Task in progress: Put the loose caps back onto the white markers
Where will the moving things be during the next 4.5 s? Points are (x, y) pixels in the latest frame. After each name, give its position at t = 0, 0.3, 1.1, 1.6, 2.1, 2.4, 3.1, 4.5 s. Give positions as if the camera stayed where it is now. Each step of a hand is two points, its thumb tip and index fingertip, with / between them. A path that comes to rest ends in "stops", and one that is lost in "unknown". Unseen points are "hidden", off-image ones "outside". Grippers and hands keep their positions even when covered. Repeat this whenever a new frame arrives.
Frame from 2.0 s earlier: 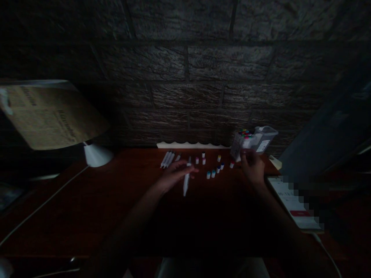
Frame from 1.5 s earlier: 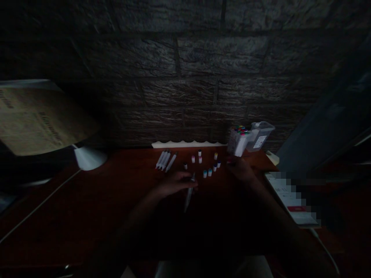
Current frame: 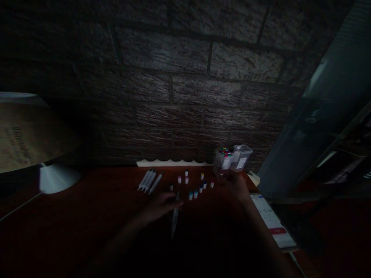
white marker: (175, 219) (172, 218) (167, 221) stops
white marker: hidden (224, 165) (230, 148) (173, 199) (190, 202) (187, 200) (170, 185) (180, 198)
red-topped marker cap: (212, 185) (212, 185) (212, 185) (212, 185) (212, 185) (212, 185) (212, 185) (189, 196)
yellow-topped marker cap: hidden hidden hidden (171, 178) (185, 191) (192, 198) hidden (210, 178)
left hand: (183, 202)/(182, 205) (182, 199)/(181, 203) (182, 198)/(176, 201) (177, 190)/(182, 190) (189, 210)/(192, 193) (190, 206)/(192, 196) (174, 187)/(179, 184) (182, 202)/(184, 197)
right hand: (219, 176)/(220, 175) (227, 158)/(229, 155) (243, 130)/(247, 136) (176, 186)/(177, 182) (194, 199)/(192, 209) (188, 190)/(194, 207) (209, 175)/(212, 181) (193, 197)/(193, 195)

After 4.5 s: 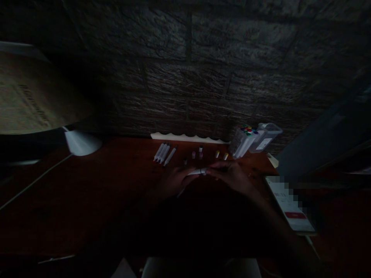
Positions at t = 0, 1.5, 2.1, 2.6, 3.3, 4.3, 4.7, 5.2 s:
white marker: (181, 192) (181, 192) (177, 196) (187, 168) (188, 164) (191, 160) (223, 146) (229, 162)
white marker: (195, 172) (292, 122) (245, 145) hidden hidden hidden hidden hidden
left hand: (196, 176)/(198, 171) (194, 173)/(188, 178) (192, 178)/(188, 181) (186, 158)/(189, 159) (186, 159)/(189, 154) (189, 162)/(193, 156) (189, 162)/(189, 153) (184, 156)/(184, 156)
right hand: (208, 173)/(208, 171) (347, 100)/(304, 121) (250, 130)/(255, 125) unknown

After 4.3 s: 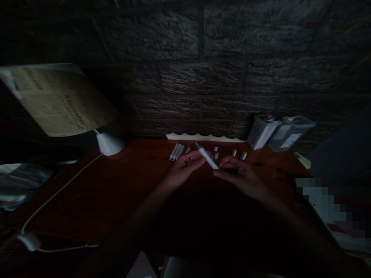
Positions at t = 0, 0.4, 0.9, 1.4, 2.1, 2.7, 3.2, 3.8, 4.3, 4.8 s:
white marker: (208, 158) (241, 141) (251, 158) (243, 167) (253, 163) (268, 150) (273, 148) (265, 151) (249, 165) (262, 156)
dark green-topped marker cap: hidden hidden (201, 155) (208, 160) (212, 161) (203, 162) hidden hidden hidden hidden
teal-topped marker cap: (222, 172) (222, 172) (222, 172) (222, 172) (222, 172) (222, 172) (223, 169) (213, 158) (218, 161) (214, 159)
left hand: (205, 161)/(209, 154) (204, 162)/(204, 153) (199, 155)/(199, 155) (206, 159)/(206, 159) (209, 164)/(211, 158) (205, 163)/(209, 159) (224, 167)/(225, 163) (212, 156)/(212, 157) (217, 159)/(218, 159) (213, 155)/(214, 157)
right hand: (217, 174)/(219, 168) (237, 152)/(234, 151) (232, 164)/(232, 158) (226, 167)/(225, 160) (234, 161)/(234, 157) (249, 148)/(248, 146) (255, 145)/(254, 143) (247, 150)/(246, 147) (229, 167)/(228, 160) (244, 155)/(243, 148)

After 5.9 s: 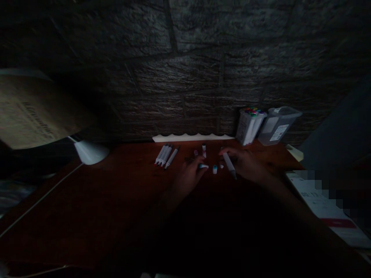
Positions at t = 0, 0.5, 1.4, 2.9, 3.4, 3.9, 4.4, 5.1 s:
white marker: (228, 162) (235, 156) (239, 148) (214, 156) (217, 157) (224, 158) (237, 166) (210, 160)
navy-topped marker cap: (220, 163) (220, 163) (220, 163) (243, 133) (237, 136) (236, 140) (254, 150) (249, 148)
navy-topped marker cap: hidden hidden (198, 154) hidden hidden hidden hidden (188, 153)
left hand: (205, 168)/(206, 160) (209, 172)/(207, 173) (201, 160)/(201, 152) (208, 171)/(210, 169) (211, 172)/(210, 169) (217, 179)/(217, 174) (217, 183)/(214, 171) (195, 155)/(194, 152)
right hand: (223, 164)/(218, 157) (222, 155)/(225, 146) (225, 146)/(220, 142) (250, 132)/(249, 124) (229, 144)/(226, 136) (233, 143)/(218, 150) (264, 135)/(250, 164) (220, 156)/(217, 158)

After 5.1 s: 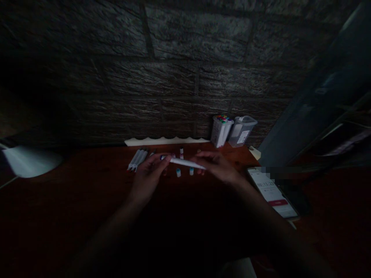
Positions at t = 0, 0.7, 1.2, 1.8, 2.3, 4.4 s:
white marker: (187, 163) (209, 159) (215, 161) (258, 103) (222, 123) hidden
navy-topped marker cap: (218, 151) (214, 149) (222, 150) (277, 95) hidden hidden
navy-topped marker cap: (165, 158) (202, 174) (207, 174) (237, 112) hidden hidden
empty clear plastic case lid: (243, 131) (243, 131) (243, 131) (243, 131) (243, 131) (170, 150)
left hand: (171, 159)/(171, 156) (160, 156)/(173, 157) (163, 159)/(175, 160) (162, 160)/(174, 160) (162, 160)/(174, 160) (177, 166)/(168, 151)
right hand: (195, 159)/(192, 161) (225, 133)/(215, 160) (230, 136)/(220, 161) (256, 98)/(261, 96) (225, 119)/(225, 120) (189, 137)/(199, 110)

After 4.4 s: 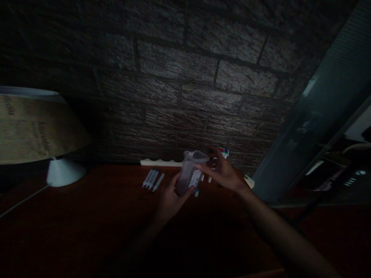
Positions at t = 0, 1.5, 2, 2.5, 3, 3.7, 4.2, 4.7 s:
white marker: (159, 181) (159, 181) (159, 181) (159, 181) (159, 181) (172, 173) (171, 169) (198, 185)
empty clear plastic case lid: (191, 173) (187, 168) (216, 160) stops
clear case full of markers: (224, 154) (224, 154) (224, 154) (238, 160) (239, 160) (234, 163) stops
left hand: (190, 185)/(183, 173) (187, 183)/(179, 170) (175, 186)/(179, 183) (183, 167)/(186, 167) (161, 169)/(161, 169) (172, 176)/(172, 177) (172, 170)/(174, 170) (191, 192)/(193, 186)
right hand: (203, 164)/(209, 146) (184, 165)/(193, 152) (208, 160)/(220, 157) (227, 166)/(234, 163) (229, 166)/(232, 163) (209, 173)/(207, 174) (192, 187)/(192, 181) (201, 175)/(199, 179)

